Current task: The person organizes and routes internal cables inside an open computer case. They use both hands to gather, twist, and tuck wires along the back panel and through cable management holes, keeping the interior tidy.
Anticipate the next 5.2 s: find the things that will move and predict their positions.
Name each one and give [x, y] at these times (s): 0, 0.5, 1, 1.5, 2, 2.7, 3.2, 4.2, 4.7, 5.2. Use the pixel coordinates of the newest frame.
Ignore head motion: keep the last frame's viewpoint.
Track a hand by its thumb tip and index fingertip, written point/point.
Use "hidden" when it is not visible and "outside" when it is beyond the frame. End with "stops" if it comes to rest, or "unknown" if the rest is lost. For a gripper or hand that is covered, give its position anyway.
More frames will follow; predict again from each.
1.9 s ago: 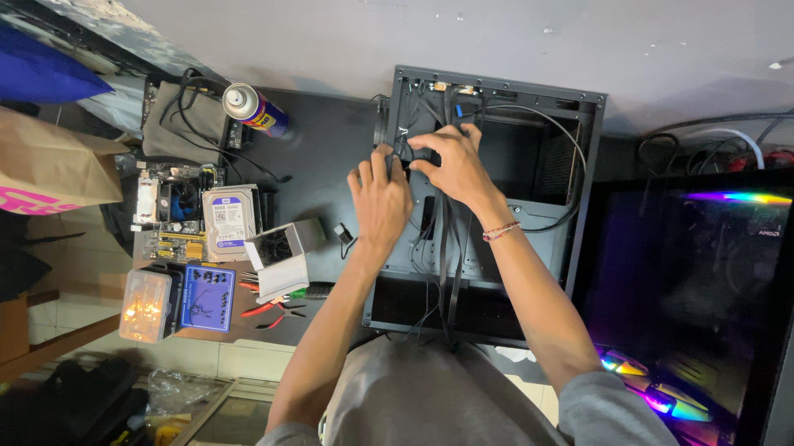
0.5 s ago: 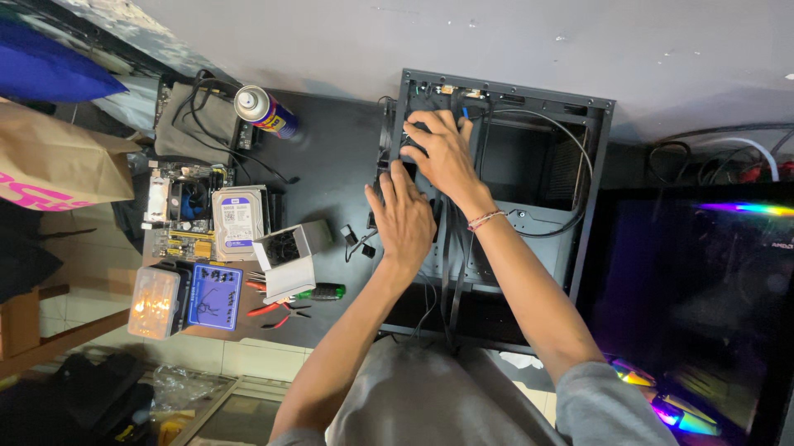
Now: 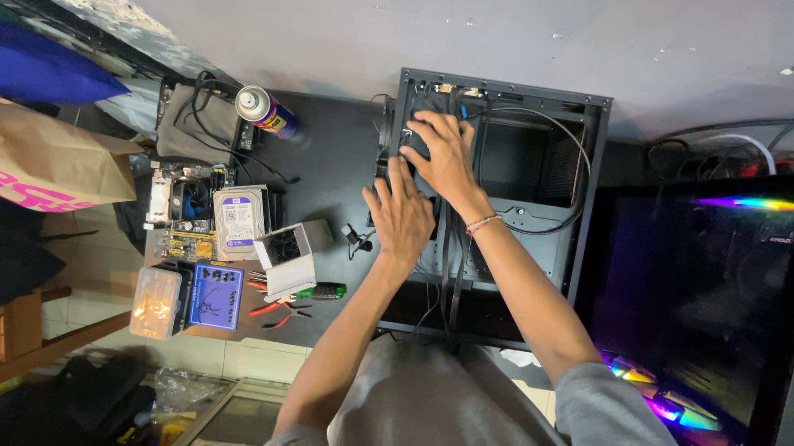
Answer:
thin black cable with connector: hidden [408, 171] [402, 160] [409, 168] [423, 164] [421, 161] [422, 155] [420, 145] [422, 144] [418, 138]
left hand: [420, 197]/[400, 163] [420, 200]/[410, 179] [388, 194]/[392, 176] [400, 174]/[399, 173] [417, 171]/[417, 172] [404, 174]/[404, 172] [410, 176]/[406, 175] [390, 166]/[387, 149] [401, 156]/[398, 140] [419, 121]/[418, 118]
right hand: [404, 150]/[409, 126] [416, 161]/[414, 153] [431, 161]/[418, 158] [415, 183]/[416, 169] [433, 166]/[433, 163] [437, 164]/[433, 162] [436, 153]/[436, 145] [446, 136]/[436, 133] [440, 148]/[433, 139] [424, 140]/[422, 131]

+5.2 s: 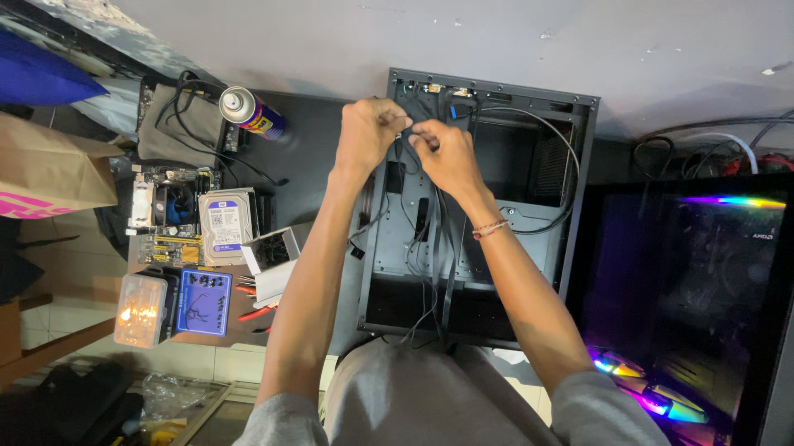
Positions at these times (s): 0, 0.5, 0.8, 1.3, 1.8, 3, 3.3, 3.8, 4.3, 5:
thin black cable with connector: [408, 139] [407, 143] [409, 148] [408, 145] [410, 144] [391, 140] stops
left hand: [409, 121]/[408, 118] [395, 134]/[401, 121] [397, 141]/[406, 135] [394, 134]/[397, 128] [402, 134]/[392, 131] [397, 150]/[397, 147] stops
right hand: [415, 141]/[412, 131] [419, 126]/[413, 123] [402, 121]/[409, 119] [415, 122]/[413, 117] [410, 148]/[404, 130] [395, 132]/[401, 124] [407, 138]/[414, 144] [411, 141]/[418, 139] [405, 138]/[414, 140] [403, 128]/[412, 133]

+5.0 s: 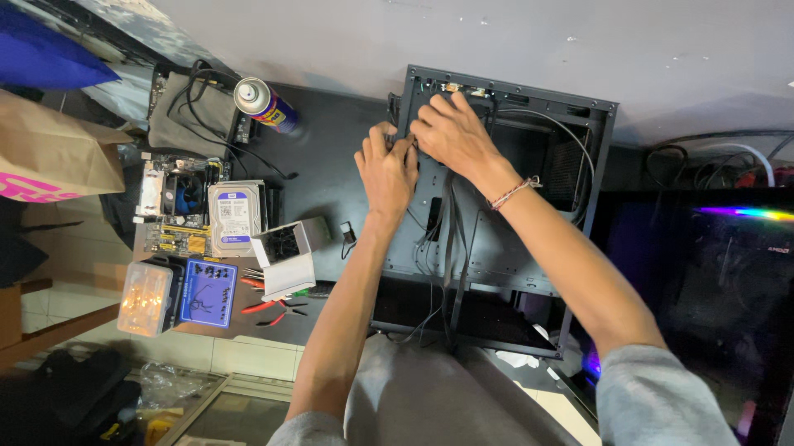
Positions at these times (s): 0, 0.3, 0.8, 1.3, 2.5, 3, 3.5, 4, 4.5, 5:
right hand: [418, 127]/[427, 132] [418, 124]/[425, 125] [427, 130]/[434, 140] [431, 128]/[428, 125] [436, 141]/[429, 101] [422, 144]/[428, 99] [431, 143]/[431, 138] [423, 139]/[434, 113] [425, 148]/[422, 126] [428, 149]/[421, 131]

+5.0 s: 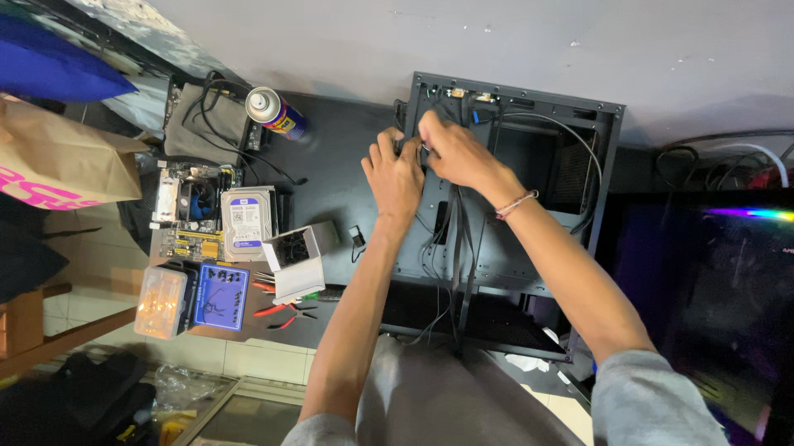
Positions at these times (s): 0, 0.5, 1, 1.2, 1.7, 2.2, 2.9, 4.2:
right hand: [433, 154]/[427, 136] [427, 155]/[427, 148] [427, 149]/[430, 142] [435, 142]/[428, 141] [425, 147]/[427, 141] [434, 152]/[428, 152] [424, 148]/[436, 153] [437, 141]/[435, 142]

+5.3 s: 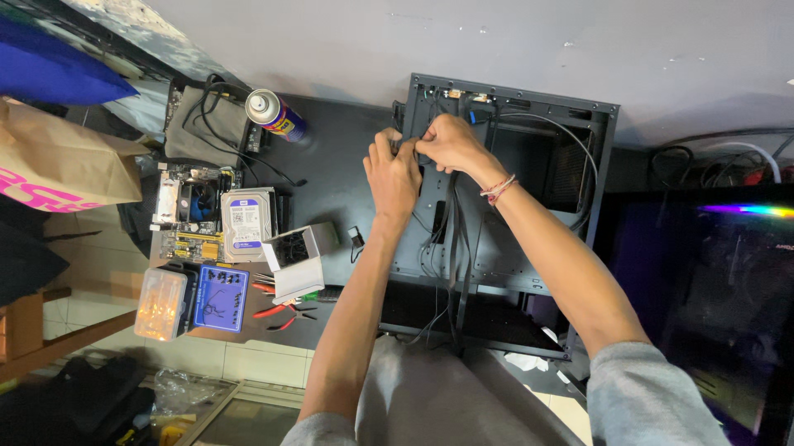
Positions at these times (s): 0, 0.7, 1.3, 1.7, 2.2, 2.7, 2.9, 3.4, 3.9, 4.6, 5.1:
silver twist tie: hidden [419, 145] [422, 146] [423, 145] [423, 142] [421, 151] [419, 149] [419, 145] [420, 139] [429, 133] [431, 132]
thin black cable with connector: [406, 142] [405, 144] [405, 143] [406, 145] [406, 144] [406, 144] [405, 143] [405, 144] [408, 143] [424, 140] [425, 139]
right hand: [416, 149]/[423, 154] [420, 147]/[432, 146] [425, 148]/[427, 158] [420, 145]/[430, 155] [431, 147]/[438, 145] [418, 144]/[423, 147] [415, 147]/[420, 146] [428, 137]/[433, 149] [428, 129]/[434, 132] [435, 168]/[437, 132] [452, 140]/[441, 129]

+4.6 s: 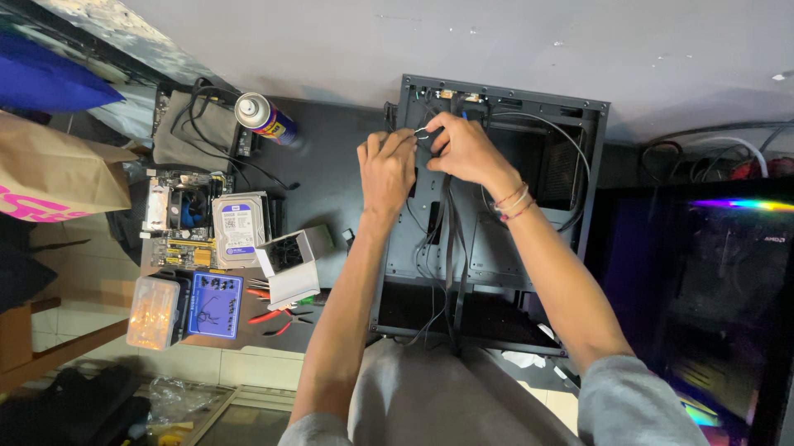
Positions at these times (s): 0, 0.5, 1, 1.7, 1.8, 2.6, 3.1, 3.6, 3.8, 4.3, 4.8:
left hand: [411, 147]/[415, 144] [409, 148]/[415, 144] [416, 164]/[412, 142] [427, 173]/[412, 147] [420, 172]/[412, 149] [411, 166]/[411, 151] [420, 156]/[414, 153] [407, 149]/[414, 149] [406, 146]/[412, 148] [421, 148]/[417, 140] [427, 147]/[422, 126]
right hand: [427, 168]/[429, 132] [443, 140]/[432, 129] [435, 128]/[429, 116] [434, 145]/[432, 130] [438, 145]/[432, 128] [434, 139]/[435, 136] [429, 131]/[428, 134] [432, 140]/[435, 143] [426, 139]/[431, 142] [437, 133]/[439, 145] [435, 137]/[442, 142]

